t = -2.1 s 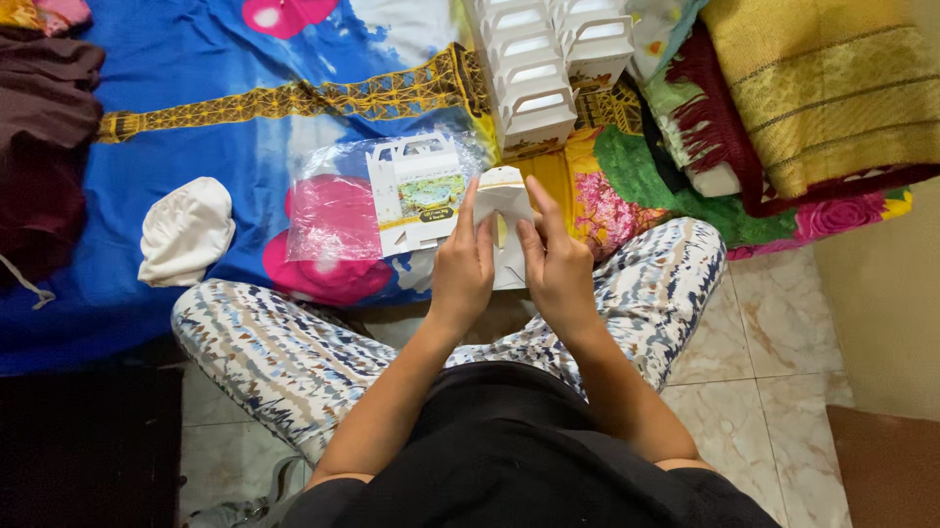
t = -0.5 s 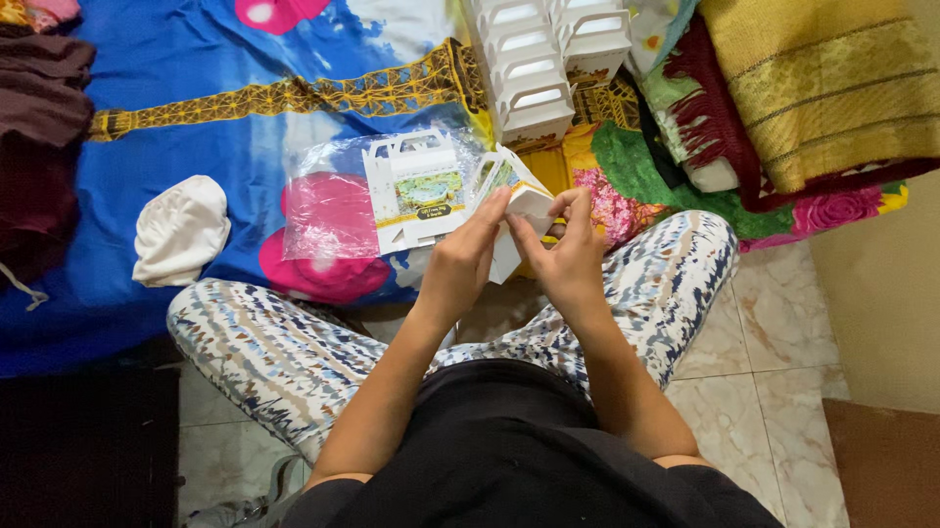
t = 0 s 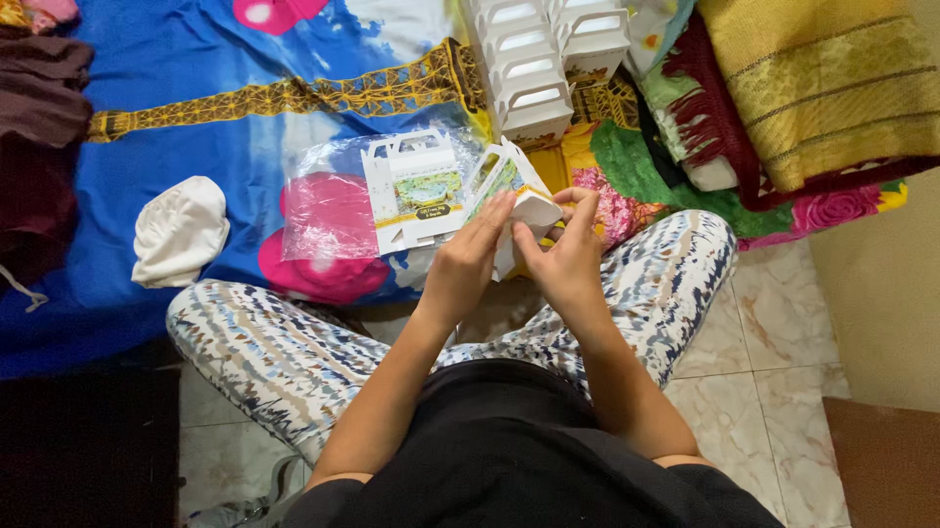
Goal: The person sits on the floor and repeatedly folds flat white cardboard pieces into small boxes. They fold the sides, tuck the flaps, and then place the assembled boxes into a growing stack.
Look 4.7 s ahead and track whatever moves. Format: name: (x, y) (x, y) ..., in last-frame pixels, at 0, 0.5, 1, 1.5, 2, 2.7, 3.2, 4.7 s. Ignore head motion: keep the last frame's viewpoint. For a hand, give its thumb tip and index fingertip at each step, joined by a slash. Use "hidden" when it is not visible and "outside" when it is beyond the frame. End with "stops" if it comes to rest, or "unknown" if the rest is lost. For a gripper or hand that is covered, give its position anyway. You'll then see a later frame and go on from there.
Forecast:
white cardboard gift box with handle: (511, 202) (510, 207) (494, 210) (504, 175) (503, 174) (503, 243) (510, 272) (500, 251)
left hand: (495, 234)/(509, 194) (484, 227)/(482, 185) (490, 229)/(494, 203) (473, 250)/(485, 195) (487, 279)/(517, 232) (495, 263)/(483, 217) (494, 288)/(493, 246) (469, 226)/(467, 219)
right hand: (518, 223)/(558, 197) (538, 234)/(545, 186) (527, 222)/(540, 198) (568, 198)/(550, 195) (558, 206)/(548, 189) (543, 212)/(563, 179) (561, 240)/(554, 215) (568, 193)/(544, 197)

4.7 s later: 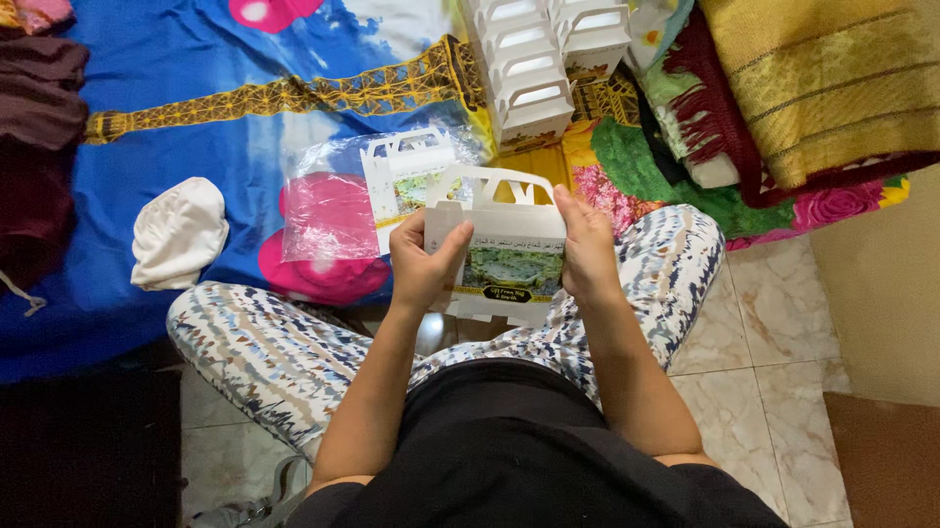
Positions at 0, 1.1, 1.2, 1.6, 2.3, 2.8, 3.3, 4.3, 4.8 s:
white cardboard gift box with handle: (496, 249) (486, 240) (477, 232) (493, 221) (494, 231) (444, 211) (423, 189) stops
left hand: (465, 225)/(463, 217) (459, 218)/(437, 178) (449, 208)/(427, 175) (459, 214)/(460, 212) (451, 215)/(457, 235) (403, 198)/(406, 217) (398, 199)/(372, 180) (415, 205)/(411, 176) (415, 206)/(405, 177)
right hand: (565, 189)/(541, 194) (552, 190)/(545, 217) (537, 194)/(539, 226) (544, 192)/(545, 223) (538, 197)/(548, 231) (490, 176)/(493, 195) (461, 182)/(471, 170) (421, 209)/(436, 164) (426, 209)/(435, 171)

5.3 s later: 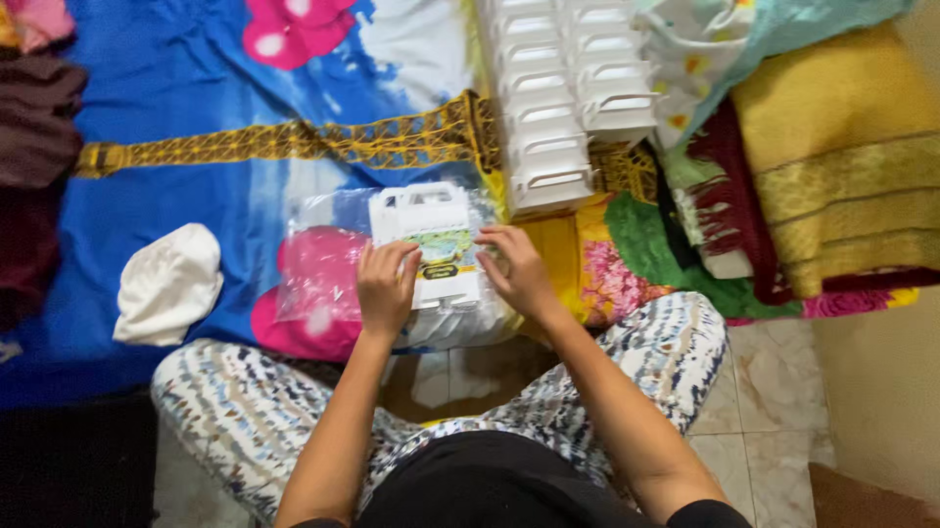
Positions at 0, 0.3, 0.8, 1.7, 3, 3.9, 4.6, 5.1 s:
white cardboard gift box with handle: (618, 114) (618, 114) (606, 135) (545, 364) (526, 322) (532, 394) (533, 400) (536, 386)
left hand: (418, 256)/(413, 250) (525, 283)/(528, 275) (532, 302)/(536, 296) (525, 344)/(518, 336) (541, 376)/(541, 367) (516, 355)/(512, 361) (512, 352)/(509, 361) (527, 381)/(511, 317)
right hand: (482, 257)/(482, 237) (591, 186)/(600, 169) (617, 132)/(622, 116) (571, 347)/(571, 336) (598, 331)/(595, 321) (549, 365)/(555, 357) (536, 369)/(544, 361) (586, 358)/(579, 351)

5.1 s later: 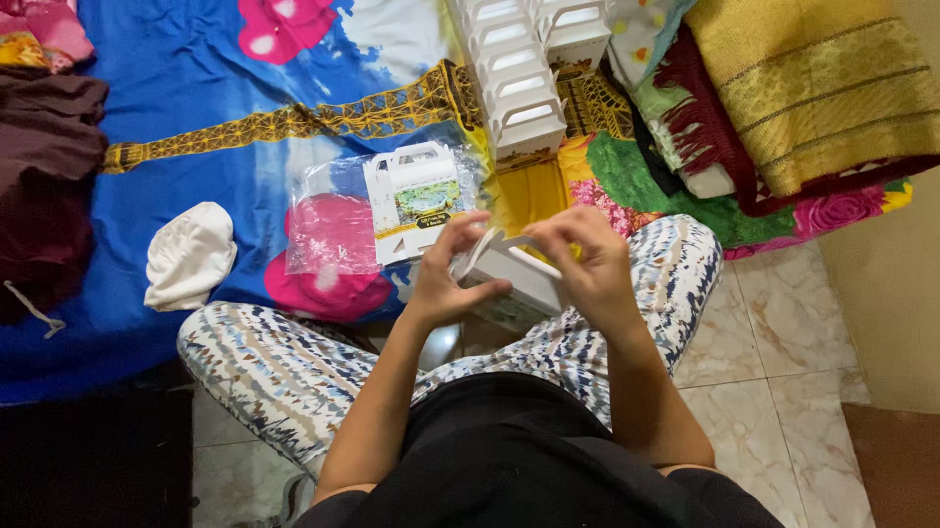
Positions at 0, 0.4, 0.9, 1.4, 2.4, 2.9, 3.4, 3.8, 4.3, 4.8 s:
white cardboard gift box with handle: (508, 279) (468, 217) (493, 216) (496, 252) (489, 270) (494, 256) (494, 253) (508, 239) (512, 233) (496, 223)
left hand: (503, 281)/(482, 224) (426, 215)/(427, 201) (452, 231)/(383, 205) (493, 255)/(468, 203) (480, 246)/(477, 220) (491, 248)/(456, 203) (478, 251)/(459, 202) (518, 273)/(469, 202) (504, 264)/(481, 200) (510, 265)/(465, 199)
right hand: (542, 234)/(538, 232) (533, 247)/(571, 177) (509, 258)/(568, 176) (494, 277)/(524, 196) (494, 254)/(495, 222) (500, 242)/(508, 208) (501, 242)/(510, 207) (521, 227)/(534, 194) (526, 224)/(542, 187) (519, 240)/(525, 204)

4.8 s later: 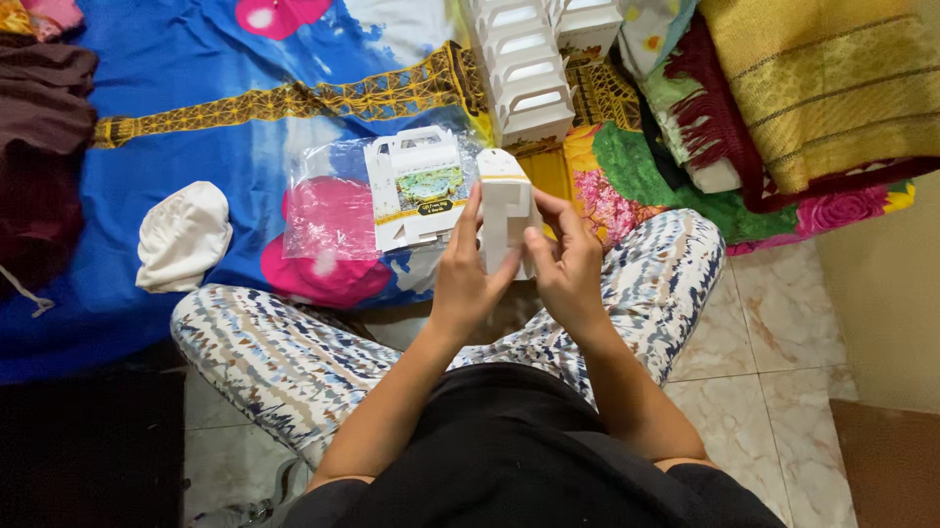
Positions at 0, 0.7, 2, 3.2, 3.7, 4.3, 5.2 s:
white cardboard gift box with handle: (505, 210) (497, 218) (498, 183) (502, 247) (506, 253) (515, 275) (490, 251)
left hand: (517, 253)/(475, 184) (482, 241)/(484, 222) (440, 230)/(450, 192) (474, 234)/(471, 211) (472, 237)/(457, 194) (482, 266)/(476, 234) (455, 218)/(443, 192)
right hand: (529, 227)/(536, 191) (517, 240)/(543, 187) (570, 211)/(563, 178) (563, 206)/(561, 212) (556, 247)/(568, 174) (549, 218)/(544, 205) (538, 211)/(530, 224)

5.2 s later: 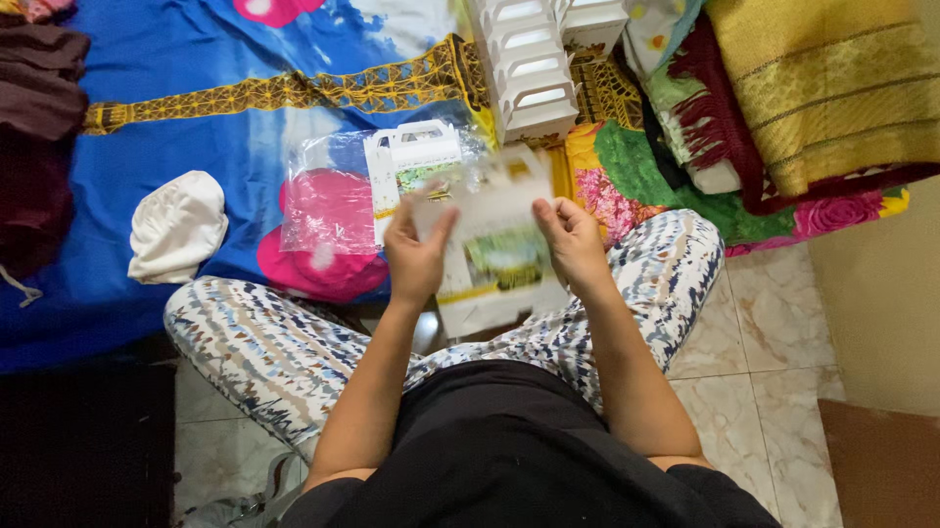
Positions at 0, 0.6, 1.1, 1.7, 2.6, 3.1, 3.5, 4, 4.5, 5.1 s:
white cardboard gift box with handle: (491, 246) (496, 221) (499, 236) (491, 230) (473, 246) (471, 222) (417, 178) (422, 180) (424, 183) (416, 185)
left hand: (456, 213)/(443, 186) (468, 225)/(469, 221) (454, 212)/(455, 223) (438, 205)/(439, 222) (457, 215)/(448, 212) (450, 224)/(446, 222) (393, 192)/(371, 178) (409, 213)/(401, 170) (434, 212)/(417, 179) (469, 191)/(468, 175)
right hand: (539, 207)/(531, 220) (550, 201)/(551, 225) (560, 196)/(552, 217) (544, 202)/(543, 230) (533, 205)/(530, 230) (530, 192)/(521, 212) (454, 180)/(468, 160) (454, 194)/(443, 161) (436, 206)/(448, 169) (513, 170)/(511, 154)

